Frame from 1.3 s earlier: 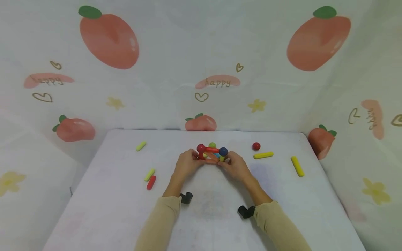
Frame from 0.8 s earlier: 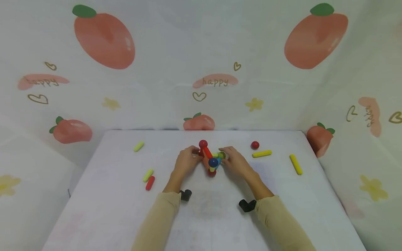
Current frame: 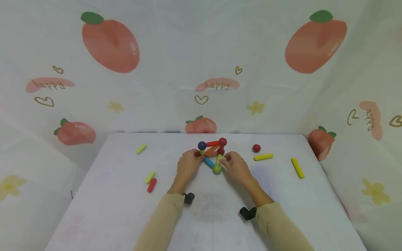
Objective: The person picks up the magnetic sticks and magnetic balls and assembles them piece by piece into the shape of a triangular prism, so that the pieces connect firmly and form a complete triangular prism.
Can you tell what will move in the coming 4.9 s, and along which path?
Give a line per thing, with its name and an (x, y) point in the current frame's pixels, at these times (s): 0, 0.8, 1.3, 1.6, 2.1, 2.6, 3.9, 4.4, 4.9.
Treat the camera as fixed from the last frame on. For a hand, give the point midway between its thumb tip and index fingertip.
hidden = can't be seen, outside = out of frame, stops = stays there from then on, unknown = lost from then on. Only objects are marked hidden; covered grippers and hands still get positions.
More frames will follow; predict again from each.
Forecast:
magnetic stick-and-ball structure: (213, 154) (214, 149) (214, 149) (213, 150) (214, 149) (214, 147) (214, 149) (214, 148) (214, 146)
short red magnetic stick: (152, 185) (152, 184) (152, 183) (161, 179) (203, 158) (211, 158) (214, 160) stops
red magnetic ball: (256, 149) (256, 149) (256, 149) (256, 149) (256, 149) (256, 149) (256, 147) (230, 145) (213, 152)
left hand: (200, 156) (162, 172) (151, 184) (158, 179) (206, 160) (213, 160) (203, 148) stops
right hand: (219, 161) (221, 149) (220, 150) (221, 149) (221, 149) (220, 150) (255, 147) (227, 146) (209, 155)

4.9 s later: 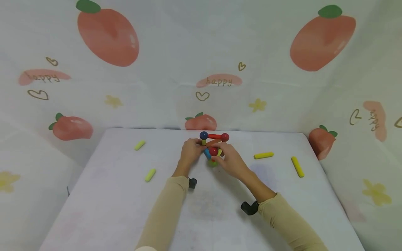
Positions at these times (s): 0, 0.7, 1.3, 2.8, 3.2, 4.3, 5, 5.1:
short red magnetic stick: (216, 157) (219, 155) (226, 149) stops
red magnetic ball: (214, 151) (219, 150) (227, 142) stops
long yellow magnetic stick: (264, 155) (264, 155) (264, 155) (234, 131) (216, 138) (216, 148) stops
left hand: (203, 146) (202, 149) (205, 157) (205, 156) (205, 157) (205, 157) (193, 153) (183, 153)
right hand: (210, 153) (216, 160) (230, 150) (233, 134) (213, 139) (219, 146) (222, 152) (222, 152)

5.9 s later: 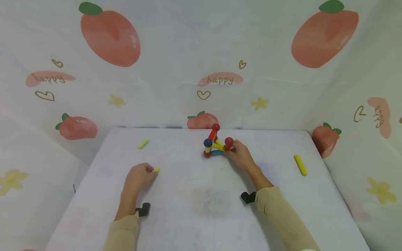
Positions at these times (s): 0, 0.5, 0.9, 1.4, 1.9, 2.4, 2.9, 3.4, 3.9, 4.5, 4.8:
short red magnetic stick: (227, 148) (227, 148) (227, 148) (227, 148) (226, 151) (220, 156) (214, 157) (204, 152) stops
red magnetic ball: (229, 142) (229, 142) (229, 142) (229, 142) (227, 144) (220, 150) (214, 151) (204, 146) stops
long yellow magnetic stick: (218, 146) (218, 146) (218, 146) (218, 146) (216, 148) (213, 150) (210, 150) hidden hidden hidden hidden
short lime magnetic stick: (156, 169) (194, 143) (217, 140) (219, 142) (216, 143) (212, 143) (211, 142) (209, 138) stops
long yellow magnetic stick: (301, 165) (301, 165) (301, 165) (301, 165) (301, 165) (301, 165) (301, 165) (301, 165) (301, 165) (297, 160) (291, 159)
left hand: (151, 173) (194, 144) (216, 141) (217, 143) (202, 148) (203, 143) (204, 155) (206, 158) stops
right hand: (223, 150) (223, 150) (223, 150) (223, 149) (221, 154) (226, 146) (225, 149) (227, 151) (265, 148) (296, 157) (294, 161)

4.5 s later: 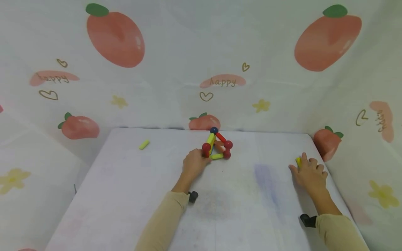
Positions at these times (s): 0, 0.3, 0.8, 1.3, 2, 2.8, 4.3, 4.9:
long yellow magnetic stick: (299, 162) (293, 161) (245, 136) (218, 138) (216, 148) (218, 150) stops
short lime magnetic stick: (144, 144) (144, 144) (144, 144) (144, 144) (144, 144) (144, 144) (145, 144) (177, 134)
left hand: (207, 160) (207, 160) (207, 160) (207, 160) (207, 160) (208, 159) (140, 146) (173, 136)
right hand: (298, 159) (296, 164) (244, 137) (215, 140) (215, 149) (225, 146) (226, 154) (227, 154)

